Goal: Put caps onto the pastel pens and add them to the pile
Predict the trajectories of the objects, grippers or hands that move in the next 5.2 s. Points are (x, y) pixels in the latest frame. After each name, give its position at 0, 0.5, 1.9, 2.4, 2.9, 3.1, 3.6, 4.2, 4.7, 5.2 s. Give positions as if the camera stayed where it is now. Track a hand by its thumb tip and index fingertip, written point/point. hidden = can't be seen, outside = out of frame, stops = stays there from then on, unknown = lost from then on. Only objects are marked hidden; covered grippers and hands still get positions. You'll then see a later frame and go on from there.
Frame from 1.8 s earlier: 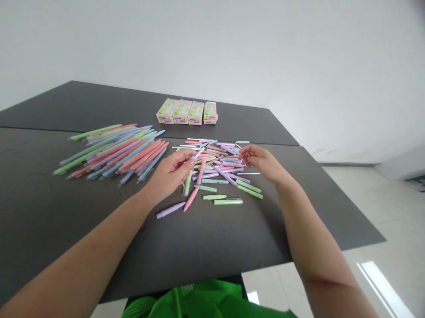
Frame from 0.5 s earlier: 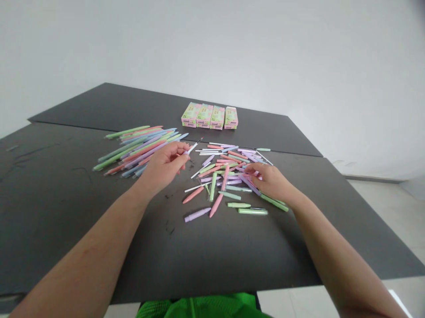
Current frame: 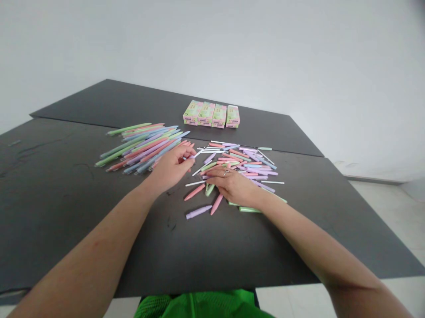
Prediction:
purple pen barrel with refill: (193, 156) (194, 162) (199, 166) (197, 166) (199, 167) (202, 170) (199, 185) stops
green pen barrel: (210, 188) (223, 185) (226, 184) (226, 184) (226, 184) (226, 184) (235, 178) (239, 171) (235, 173) (234, 174)
left hand: (197, 161)/(197, 158) (194, 166)/(196, 163) (195, 171)/(198, 170) (193, 168)/(197, 167) (195, 168)/(199, 166) (198, 170)/(201, 166) (226, 180)/(223, 177) (228, 175)/(225, 175) (230, 175)/(227, 171) (227, 177)/(230, 173)
right hand: (220, 186)/(205, 183) (235, 179)/(220, 180) (218, 168)/(219, 169) (200, 176)/(198, 175) (212, 168)/(215, 172) (237, 159)/(246, 164) (249, 164)/(247, 163) (251, 163)/(249, 164) (245, 170)/(238, 169) (241, 171)/(235, 171)

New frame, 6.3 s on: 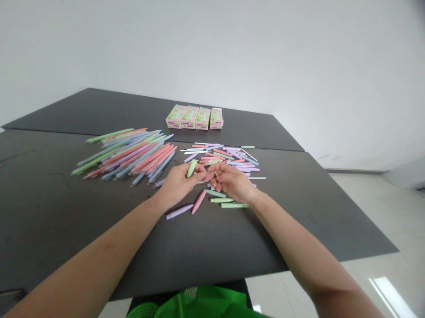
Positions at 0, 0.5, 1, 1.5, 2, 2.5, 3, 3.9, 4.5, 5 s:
green pen barrel: (192, 168) (188, 166) (188, 166) (192, 170) (194, 171) (199, 177) (199, 177) (197, 175) (199, 176) (206, 180)
left hand: (207, 174)/(205, 177) (205, 171)/(202, 171) (206, 171)/(202, 171) (209, 178)/(208, 178) (206, 175)/(207, 175) (209, 180)/(211, 183) (210, 180)/(212, 181) (207, 179)/(206, 178) (211, 182)/(209, 178) (201, 176)/(208, 177)
right hand: (214, 179)/(211, 172) (211, 174)/(210, 173) (213, 180)/(210, 174) (208, 179)/(209, 182) (214, 178)/(208, 164) (212, 178)/(205, 167) (211, 178)/(206, 168) (207, 181)/(209, 180) (212, 176)/(215, 177) (211, 179)/(214, 180)

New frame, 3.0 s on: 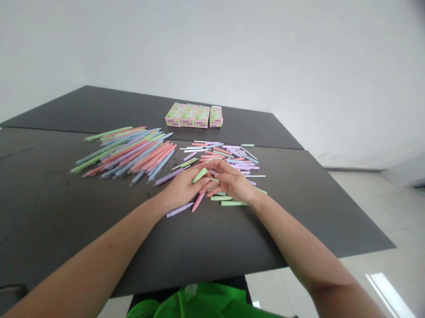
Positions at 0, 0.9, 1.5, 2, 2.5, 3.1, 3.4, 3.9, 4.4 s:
green pen barrel: (199, 175) (197, 173) (199, 174) (205, 178) (207, 178) (208, 179) (209, 179) (205, 166) (197, 160)
white pen refill: (202, 180) (202, 180) (202, 180) (202, 180) (202, 180) (202, 180) (202, 180) (202, 180) (191, 182)
left hand: (210, 178)/(212, 180) (207, 178)/(206, 176) (211, 180)/(209, 176) (201, 174)/(208, 175) (204, 177)/(208, 180) (205, 179)/(211, 181) (206, 180)/(212, 180) (205, 172)/(207, 169) (199, 161)/(202, 160)
right hand: (211, 177)/(205, 167) (207, 179)/(209, 179) (212, 174)/(215, 175) (210, 178)/(214, 178) (211, 179)/(213, 178) (212, 183)/(211, 178) (211, 182)/(211, 178) (232, 162)/(230, 162) (201, 182)/(200, 182)

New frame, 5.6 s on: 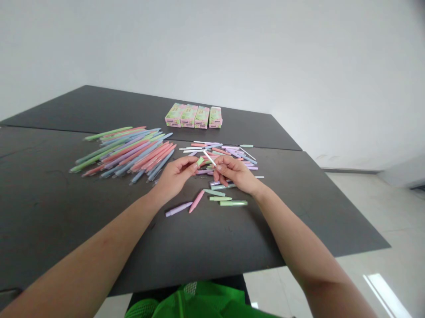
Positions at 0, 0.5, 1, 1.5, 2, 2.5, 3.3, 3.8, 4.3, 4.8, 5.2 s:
green pen barrel: (200, 162) (199, 162) (199, 162) (202, 165) (205, 169) (199, 162) (199, 163) (201, 165) (202, 167) (204, 170) (204, 170)
white pen refill: (211, 159) (214, 162) (211, 169) (220, 160) (216, 163) (207, 155) (207, 156) (210, 162) (212, 164) (214, 167) (214, 167)
left hand: (201, 164)/(203, 162) (201, 164)/(203, 162) (202, 165)/(203, 164) (205, 170)/(205, 165) (205, 174)/(209, 170) (201, 166)/(203, 165) (199, 166)/(201, 163) (200, 169)/(203, 166) (200, 171)/(205, 165) (202, 173)/(208, 167) (201, 173)/(208, 168)
right hand: (216, 167)/(215, 171) (220, 166)/(217, 166) (220, 158)/(215, 168) (236, 146)/(229, 155) (224, 155)/(217, 164) (210, 167)/(206, 170) (205, 173)/(204, 174) (230, 156)/(228, 155) (224, 161)/(222, 160) (220, 166)/(217, 166) (219, 168)/(218, 167)

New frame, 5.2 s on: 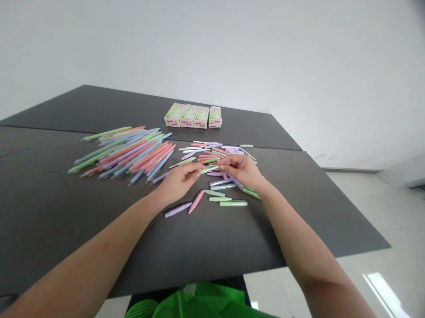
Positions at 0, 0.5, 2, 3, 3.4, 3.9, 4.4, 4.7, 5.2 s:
green tapered pen cap: (220, 199) (220, 199) (241, 160) (224, 172) (224, 172) (222, 173) (217, 174) stops
right hand: (219, 168)/(218, 167) (228, 161)/(230, 167) (233, 164)/(231, 162) (219, 176)/(216, 172) (217, 177)/(214, 173) (215, 177)/(213, 175) (215, 175)/(216, 176) (219, 174)/(220, 175) (219, 176)/(221, 170)

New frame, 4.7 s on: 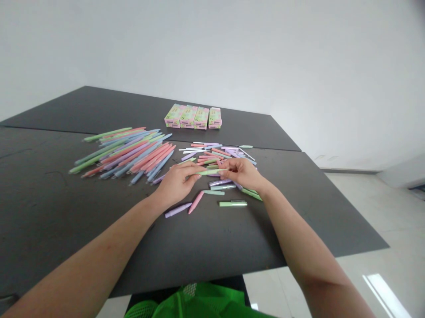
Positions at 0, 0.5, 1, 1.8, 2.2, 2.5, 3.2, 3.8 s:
purple pen barrel with refill: (159, 179) (159, 179) (159, 179) (159, 179) (159, 179) (159, 179) (159, 179) (181, 169)
green pen barrel: (203, 173) (204, 173) (204, 173) (204, 173) (203, 173) (203, 173) (167, 163) (174, 160)
green tapered pen cap: (216, 171) (218, 172) (215, 172) (214, 173) (212, 173) (213, 173) (175, 152) (176, 151)
left hand: (199, 174)/(208, 170) (199, 174)/(207, 170) (199, 174)/(207, 170) (199, 173)/(206, 170) (198, 173)/(206, 170) (198, 173)/(206, 170) (159, 156)/(166, 144) (180, 172)/(182, 170)
right hand: (218, 174)/(220, 175) (219, 177)/(221, 171) (217, 172)/(219, 176) (215, 169)/(220, 181) (214, 175)/(217, 176) (213, 173)/(216, 176) (222, 162)/(222, 168) (225, 162)/(223, 167)

